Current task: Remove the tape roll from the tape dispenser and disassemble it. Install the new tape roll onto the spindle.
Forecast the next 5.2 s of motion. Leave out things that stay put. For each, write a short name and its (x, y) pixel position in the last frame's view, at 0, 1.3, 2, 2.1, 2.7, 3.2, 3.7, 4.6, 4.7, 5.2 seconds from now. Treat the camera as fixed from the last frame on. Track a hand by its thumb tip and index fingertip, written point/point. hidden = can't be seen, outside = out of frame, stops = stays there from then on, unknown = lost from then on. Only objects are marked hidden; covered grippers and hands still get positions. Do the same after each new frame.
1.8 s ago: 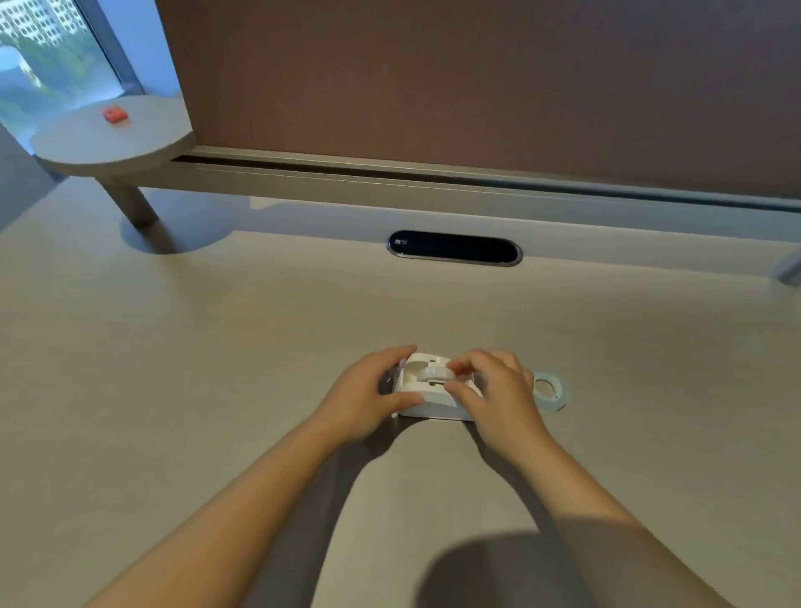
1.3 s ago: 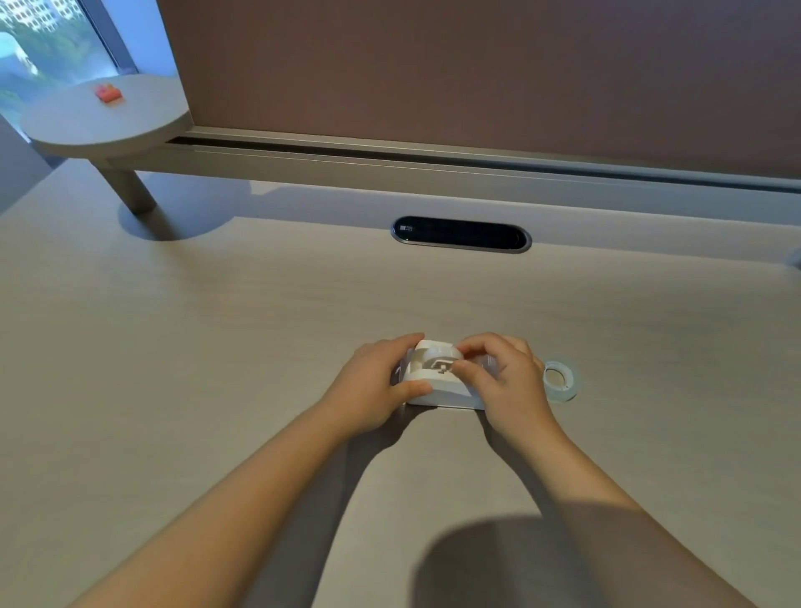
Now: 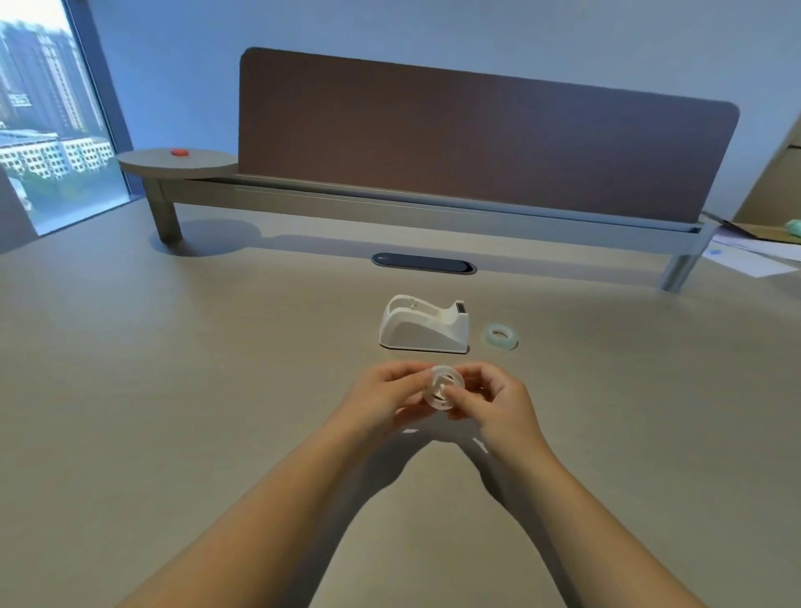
empty white tape roll: (443, 387) (465, 401) stops
white plastic spindle: (443, 389) (558, 366) (573, 364) (562, 360) (456, 343) (458, 347) (456, 351) stops
full clear tape roll: (501, 336) (501, 336) (512, 329) (499, 336) (444, 341) (447, 346) (446, 351) (455, 346) (457, 350) (457, 353)
left hand: (438, 370)/(453, 369) (504, 338)/(502, 336) (514, 327)/(511, 338) (495, 322)/(505, 338) (440, 332)/(463, 342) (444, 336)/(459, 347) (441, 335)/(451, 350) (443, 329)/(460, 333) (448, 332)/(465, 334) (454, 346)/(455, 346)
right hand: (439, 381)/(440, 375) (547, 365)/(550, 344) (560, 360)/(569, 357) (551, 356)/(562, 339) (449, 344)/(452, 333) (450, 346)/(454, 329) (451, 353)/(451, 340) (457, 340)/(455, 327) (452, 349)/(454, 345) (455, 346)/(456, 350)

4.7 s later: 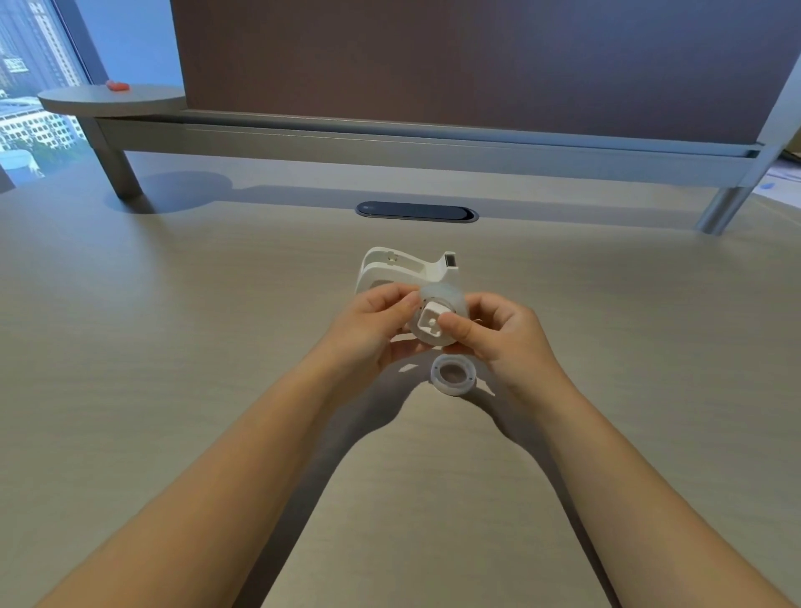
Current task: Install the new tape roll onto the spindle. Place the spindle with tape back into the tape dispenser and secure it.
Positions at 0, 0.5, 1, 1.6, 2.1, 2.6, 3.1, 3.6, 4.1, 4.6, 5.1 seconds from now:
white plastic spindle: (434, 320) (438, 320) (436, 316) (429, 321) (429, 317) (398, 252) (399, 254) (392, 267) stops
full clear tape roll: (438, 313) (438, 317) (438, 315) (431, 311) (425, 311) (394, 246) (397, 251) (392, 259) stops
left hand: (426, 292)/(448, 293) (435, 309)/(434, 309) (432, 300)/(436, 303) (412, 275)/(436, 303) (426, 307)/(426, 302) (397, 240)/(399, 240) (400, 243)/(397, 238) (392, 232)/(404, 238) (384, 239)/(391, 225) (373, 236)/(381, 231) (387, 251)/(385, 240)
right hand: (431, 313)/(433, 307) (436, 309)/(435, 314) (436, 301)/(431, 309) (444, 312)/(438, 295) (443, 297)/(435, 282) (452, 261)/(450, 242) (417, 280)/(433, 240) (417, 279)/(431, 244) (416, 275)/(427, 244) (402, 243)/(403, 249) (400, 232)/(410, 252)

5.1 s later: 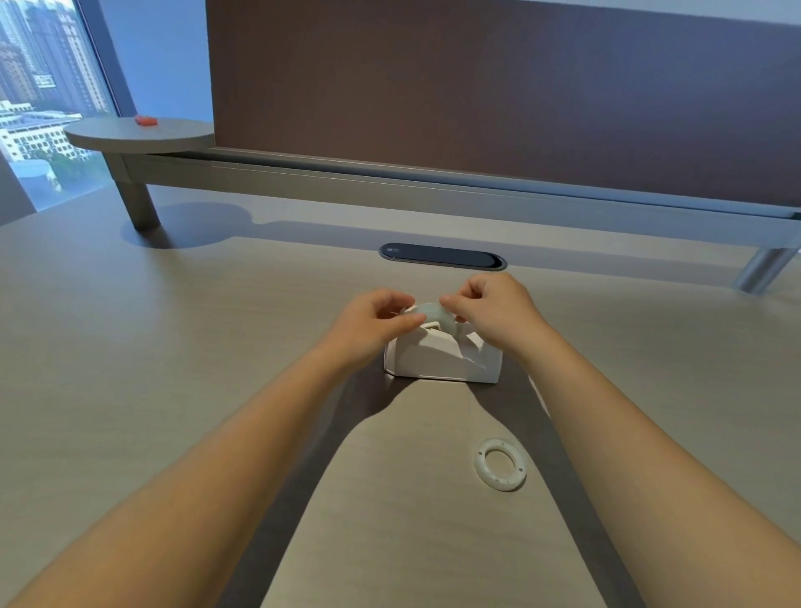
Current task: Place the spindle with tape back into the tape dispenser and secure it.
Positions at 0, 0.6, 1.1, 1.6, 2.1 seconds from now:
left hand: (423, 312)/(419, 296) (427, 328)/(418, 297) stops
right hand: (439, 292)/(450, 315) (480, 308)/(463, 315) (460, 298)/(468, 324) (476, 302)/(509, 323) (489, 320)/(498, 336)

